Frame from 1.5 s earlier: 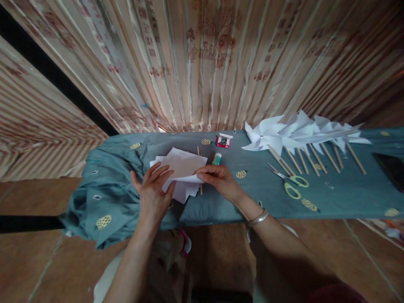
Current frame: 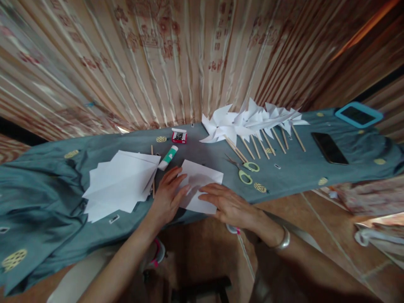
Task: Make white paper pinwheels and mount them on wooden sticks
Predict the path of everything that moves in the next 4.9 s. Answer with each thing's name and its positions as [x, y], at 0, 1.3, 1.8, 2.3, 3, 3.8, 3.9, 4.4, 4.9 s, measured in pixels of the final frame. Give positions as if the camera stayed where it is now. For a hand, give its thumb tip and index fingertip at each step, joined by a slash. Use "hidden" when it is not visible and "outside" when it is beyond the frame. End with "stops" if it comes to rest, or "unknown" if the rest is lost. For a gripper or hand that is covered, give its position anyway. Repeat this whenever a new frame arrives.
square white paper sheet: [199, 185] [187, 178] [187, 178] [187, 177] [192, 176] [192, 178] [191, 178] [187, 182] [188, 182]
left hand: [188, 187]/[188, 177] [207, 215]/[203, 190] [208, 216]/[203, 191] [205, 218]/[200, 191] [198, 215]/[195, 189] [177, 218]/[180, 201] [174, 220]/[177, 204] [167, 210]/[169, 197] [173, 199]/[172, 177]
right hand: [207, 209]/[198, 199] [203, 171]/[198, 167] [202, 171]/[198, 168] [201, 182]/[199, 169] [216, 175]/[216, 161] [222, 171]/[219, 159] [223, 171]/[221, 158] [208, 174]/[208, 162] [194, 188]/[193, 166]

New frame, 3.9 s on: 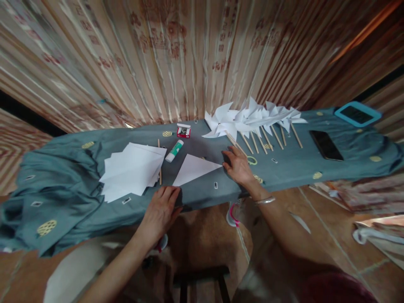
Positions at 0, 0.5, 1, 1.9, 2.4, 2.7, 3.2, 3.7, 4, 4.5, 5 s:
square white paper sheet: [194, 168] [190, 171] [192, 171] [205, 171] [205, 173] [198, 179] [194, 165] [199, 174] [200, 178] [197, 173] [196, 171]
left hand: [179, 205]/[181, 190] [173, 194]/[174, 183] [178, 186]/[177, 166] [183, 180]/[191, 176] [188, 175]/[189, 172] [189, 177]/[191, 173] [179, 167]/[179, 162] [175, 182]/[188, 171] [182, 185]/[187, 186] [182, 183]/[185, 183] [206, 200]/[207, 183]
right hand: [224, 163]/[222, 152] [210, 165]/[209, 155] [197, 177]/[196, 158] [213, 186]/[207, 182] [213, 183]/[205, 181] [207, 189]/[199, 189] [217, 180]/[208, 173] [206, 189]/[199, 185] [210, 192]/[202, 188] [210, 175]/[209, 177] [210, 169]/[209, 170]

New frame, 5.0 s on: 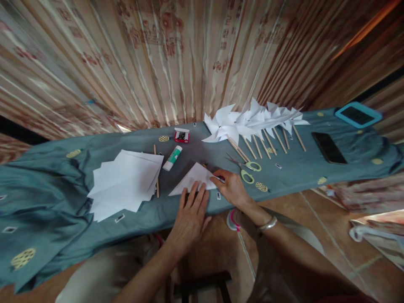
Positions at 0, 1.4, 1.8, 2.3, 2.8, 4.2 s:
left hand: [208, 213]/[210, 193] [211, 214]/[206, 189] [210, 213]/[206, 189] [210, 214]/[206, 189] [210, 214]/[206, 189] [199, 215]/[197, 192]
right hand: [212, 178]/[211, 179] [212, 177]/[209, 176] [212, 176]/[209, 176] [211, 177]/[209, 177] [211, 177]/[209, 178] [205, 187]/[205, 184]

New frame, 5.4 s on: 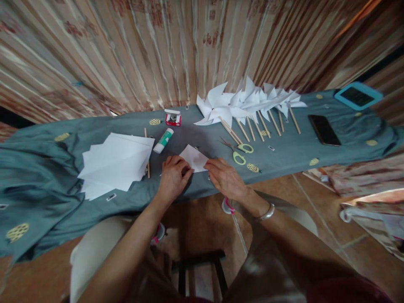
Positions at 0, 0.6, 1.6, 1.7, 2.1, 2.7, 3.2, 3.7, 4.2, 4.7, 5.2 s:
square white paper sheet: [191, 160] [189, 162] [188, 163] [188, 162] [188, 163] [188, 162] [188, 163] [186, 162] [182, 153] [186, 164] [190, 163]
left hand: [191, 169]/[189, 171] [180, 172]/[180, 175] [170, 172]/[172, 173] [168, 172]/[170, 173] [161, 175]/[168, 173] [166, 175]/[174, 172] [159, 177]/[163, 170] [169, 174]/[170, 161] [165, 175]/[174, 165] [181, 175]/[178, 165] [173, 168]/[176, 160]
right hand: [209, 172]/[202, 170] [210, 172]/[201, 170] [209, 171]/[202, 170] [209, 171]/[203, 171] [209, 171]/[202, 170] [198, 178]/[188, 174] [225, 168]/[218, 167] [200, 161]/[195, 149] [197, 163]/[190, 158] [201, 181]/[194, 179] [213, 172]/[205, 166]

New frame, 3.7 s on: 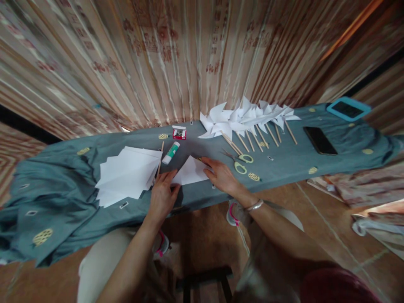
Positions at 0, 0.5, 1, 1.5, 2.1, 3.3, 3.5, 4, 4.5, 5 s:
square white paper sheet: [192, 172] [189, 163] [192, 173] [196, 172] [198, 175] [197, 173] [198, 172] [198, 173] [199, 173] [192, 165]
left hand: [176, 183]/[178, 171] [174, 184]/[182, 175] [188, 184]/[185, 174] [181, 177]/[183, 170] [177, 180]/[185, 178] [208, 197]/[203, 178] [206, 199]/[201, 178] [193, 205]/[188, 185] [178, 198]/[175, 180] [182, 174]/[179, 157]
right hand: [205, 170]/[200, 160] [202, 173]/[196, 168] [206, 189]/[200, 187] [217, 181]/[210, 175] [213, 186]/[206, 183] [210, 179]/[205, 175] [207, 186]/[202, 183] [215, 191]/[209, 187] [228, 176]/[222, 171] [208, 169]/[202, 164]

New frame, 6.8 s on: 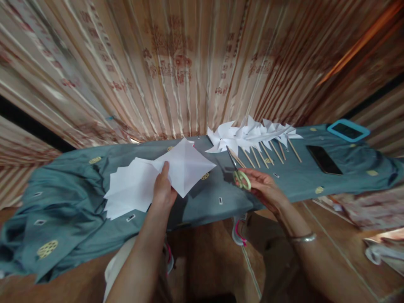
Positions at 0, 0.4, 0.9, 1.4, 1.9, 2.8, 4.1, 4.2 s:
square white paper sheet: [184, 166] [177, 159] stops
green-handled scissors: [238, 173] [221, 195] [214, 198] [209, 204] [205, 202] [201, 197] stops
left hand: [168, 162]/[171, 159] [168, 164]/[166, 158] [165, 159]/[162, 155] [165, 159]/[164, 155] stops
right hand: [240, 181]/[236, 173] [227, 199]/[217, 194] [217, 197]/[210, 201] [214, 212]/[200, 206] [206, 211]/[196, 203] [203, 206]/[194, 200] stops

